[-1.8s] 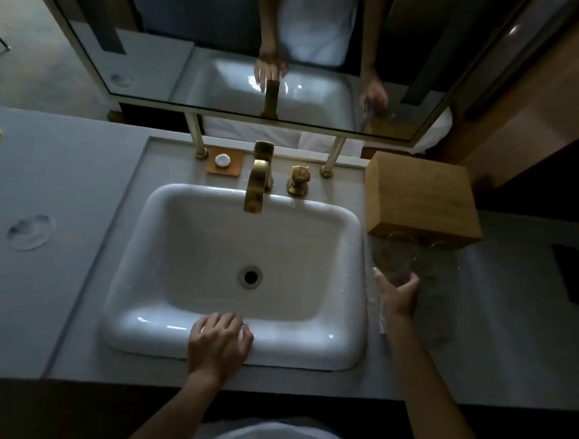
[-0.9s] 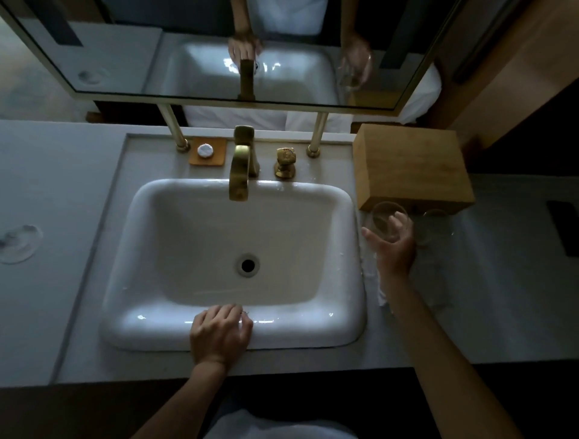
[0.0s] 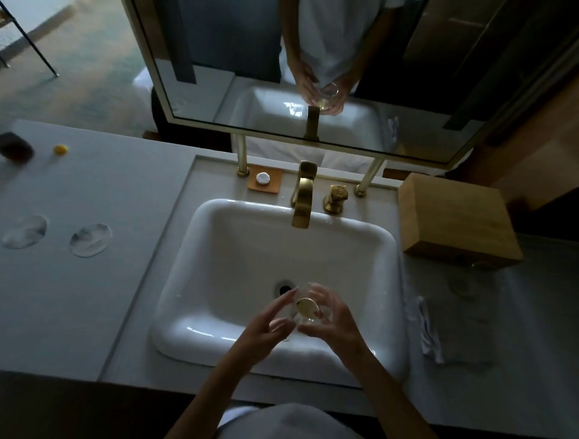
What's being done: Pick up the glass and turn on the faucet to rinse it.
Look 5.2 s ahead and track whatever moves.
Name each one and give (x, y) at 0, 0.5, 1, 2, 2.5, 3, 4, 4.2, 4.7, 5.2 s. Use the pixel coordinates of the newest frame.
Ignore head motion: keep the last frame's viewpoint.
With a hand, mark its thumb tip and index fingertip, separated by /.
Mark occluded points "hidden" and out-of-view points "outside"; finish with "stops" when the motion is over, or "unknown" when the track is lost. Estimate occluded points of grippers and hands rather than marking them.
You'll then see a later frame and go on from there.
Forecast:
clear drinking glass: (311, 304) (287, 276) (294, 258) (298, 247) (293, 244) (296, 244) (293, 247) stops
left hand: (297, 323)/(297, 292) (297, 301)/(287, 262) (308, 279)/(292, 248) (311, 264)/(295, 238) (309, 261)/(293, 234) (293, 261)/(289, 235) (290, 262)/(285, 237) (289, 260)/(285, 237) (288, 266)/(285, 238) (289, 262)/(283, 234)
right hand: (298, 333)/(310, 292) (296, 300)/(288, 269) (336, 201)/(335, 182) (332, 200)/(331, 190) (338, 243)/(326, 231) (292, 260)/(294, 239) (295, 263)/(290, 237) (295, 264)/(289, 238) (293, 266)/(287, 243) (294, 265)/(288, 244)

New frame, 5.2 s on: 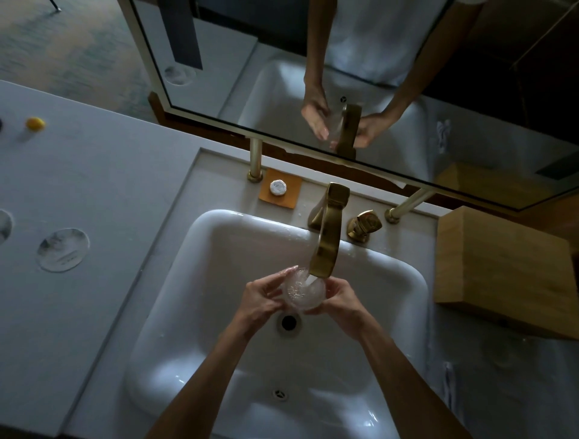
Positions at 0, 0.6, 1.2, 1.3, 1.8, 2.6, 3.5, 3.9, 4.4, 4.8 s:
clear drinking glass: (304, 290) (299, 289) (302, 303) (302, 309) (301, 301) (296, 305) (303, 303) (301, 296) (300, 302) (300, 296)
left hand: (298, 308)/(295, 269) (295, 309)/(291, 274) (290, 294)/(302, 290) (290, 290)/(308, 292) (302, 283)/(311, 283) (295, 286)/(300, 288) (289, 274)/(299, 287) (283, 275)/(295, 282) (299, 282)/(298, 293) (287, 278)/(297, 289)
right hand: (304, 313)/(300, 281) (300, 312)/(296, 281) (313, 300)/(307, 282) (310, 301)/(303, 289) (303, 292)/(305, 282) (297, 292)/(302, 288) (321, 285)/(293, 283) (296, 299)/(312, 282) (309, 273)/(289, 287) (300, 292)/(313, 277)

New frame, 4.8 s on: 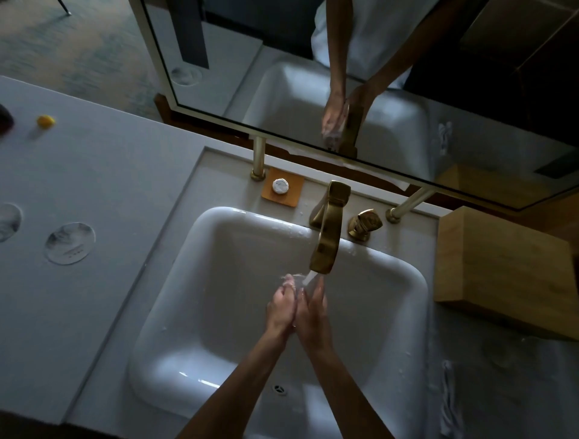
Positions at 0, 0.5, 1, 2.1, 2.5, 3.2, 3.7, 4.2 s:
left hand: (288, 275)/(298, 286) (300, 273)/(300, 281) (292, 268)/(290, 272) (304, 275)/(300, 262) (289, 267)/(299, 271) (318, 303)/(303, 274) (320, 312)/(309, 268) (316, 316)/(306, 273)
right hand: (300, 288)/(314, 274) (317, 277)/(297, 278) (306, 285)/(298, 276) (318, 277)/(309, 281) (302, 275)/(302, 282) (322, 273)/(302, 282) (322, 283)/(309, 278) (363, 238)/(365, 217)

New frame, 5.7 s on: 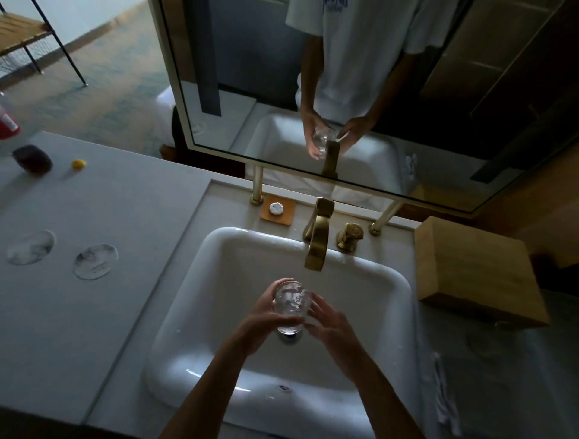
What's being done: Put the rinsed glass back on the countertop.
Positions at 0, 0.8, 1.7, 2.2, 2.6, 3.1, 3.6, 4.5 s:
clear drinking glass: (291, 306) (293, 326) (298, 336) (305, 343) (304, 349) (301, 357) (370, 375) (471, 339)
left hand: (304, 325)/(296, 285) (297, 322)/(301, 297) (310, 304)/(311, 313) (311, 299)/(308, 326) (305, 303)/(307, 334) (299, 311)/(303, 347) (370, 349)/(374, 342) (454, 350)/(461, 314)
right hand: (302, 328)/(301, 296) (297, 334)/(302, 307) (313, 316)/(299, 322) (319, 308)/(311, 338) (316, 307)/(310, 338) (311, 315)/(305, 343) (381, 359)/(378, 357) (461, 357)/(475, 328)

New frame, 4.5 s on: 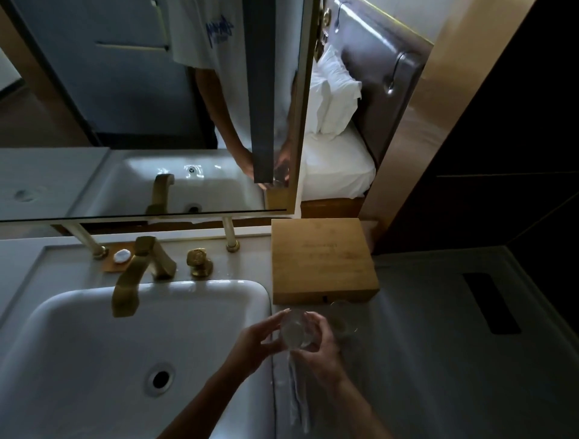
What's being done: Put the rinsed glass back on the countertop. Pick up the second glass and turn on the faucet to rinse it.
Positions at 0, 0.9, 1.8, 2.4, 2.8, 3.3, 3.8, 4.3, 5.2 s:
clear drinking glass: (343, 320) (343, 320) (343, 320) (340, 316) (344, 317) (283, 371) (134, 387) (125, 367) (153, 335)
left hand: (286, 347)/(288, 309) (277, 339)/(274, 322) (257, 403)/(237, 381) (262, 408)/(242, 399) (258, 402)/(237, 384) (206, 399)/(215, 392) (115, 429)/(123, 368) (109, 389)/(112, 353) (140, 350)/(141, 319)
right hand: (289, 352)/(307, 317) (293, 348)/(311, 323) (343, 347)/(365, 320) (326, 334)/(342, 304) (331, 342)/(346, 305) (261, 412)/(273, 356) (123, 433)/(126, 380) (155, 316)/(140, 307) (183, 261)/(191, 256)

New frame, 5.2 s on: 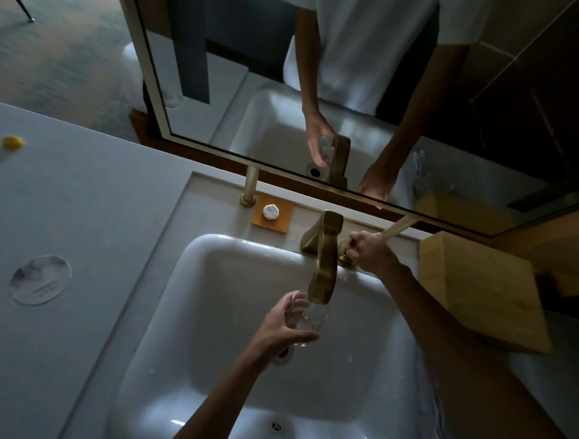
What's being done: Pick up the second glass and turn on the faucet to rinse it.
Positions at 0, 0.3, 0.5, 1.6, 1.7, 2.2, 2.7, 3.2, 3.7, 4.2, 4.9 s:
clear drinking glass: (307, 316) (306, 314) (305, 314) (309, 316) (306, 310) (302, 317) (296, 315) (299, 313) (297, 322) (295, 328) (295, 328)
left hand: (318, 340)/(304, 298) (316, 338)/(305, 298) (315, 338)/(304, 298) (302, 339)/(303, 294) (299, 335)/(299, 291) (295, 341)/(296, 297) (293, 341)/(297, 298) (298, 337)/(297, 294) (298, 322)/(301, 308) (282, 302)/(309, 314) (301, 307)/(297, 308)
right hand: (350, 247)/(353, 243) (351, 252)/(348, 239) (351, 254)/(346, 239) (300, 335)/(307, 298) (298, 331)/(304, 294) (300, 338)/(302, 302) (296, 341)/(297, 303) (296, 341)/(296, 304) (300, 330)/(299, 304) (299, 328)/(304, 309) (311, 306)/(291, 307)

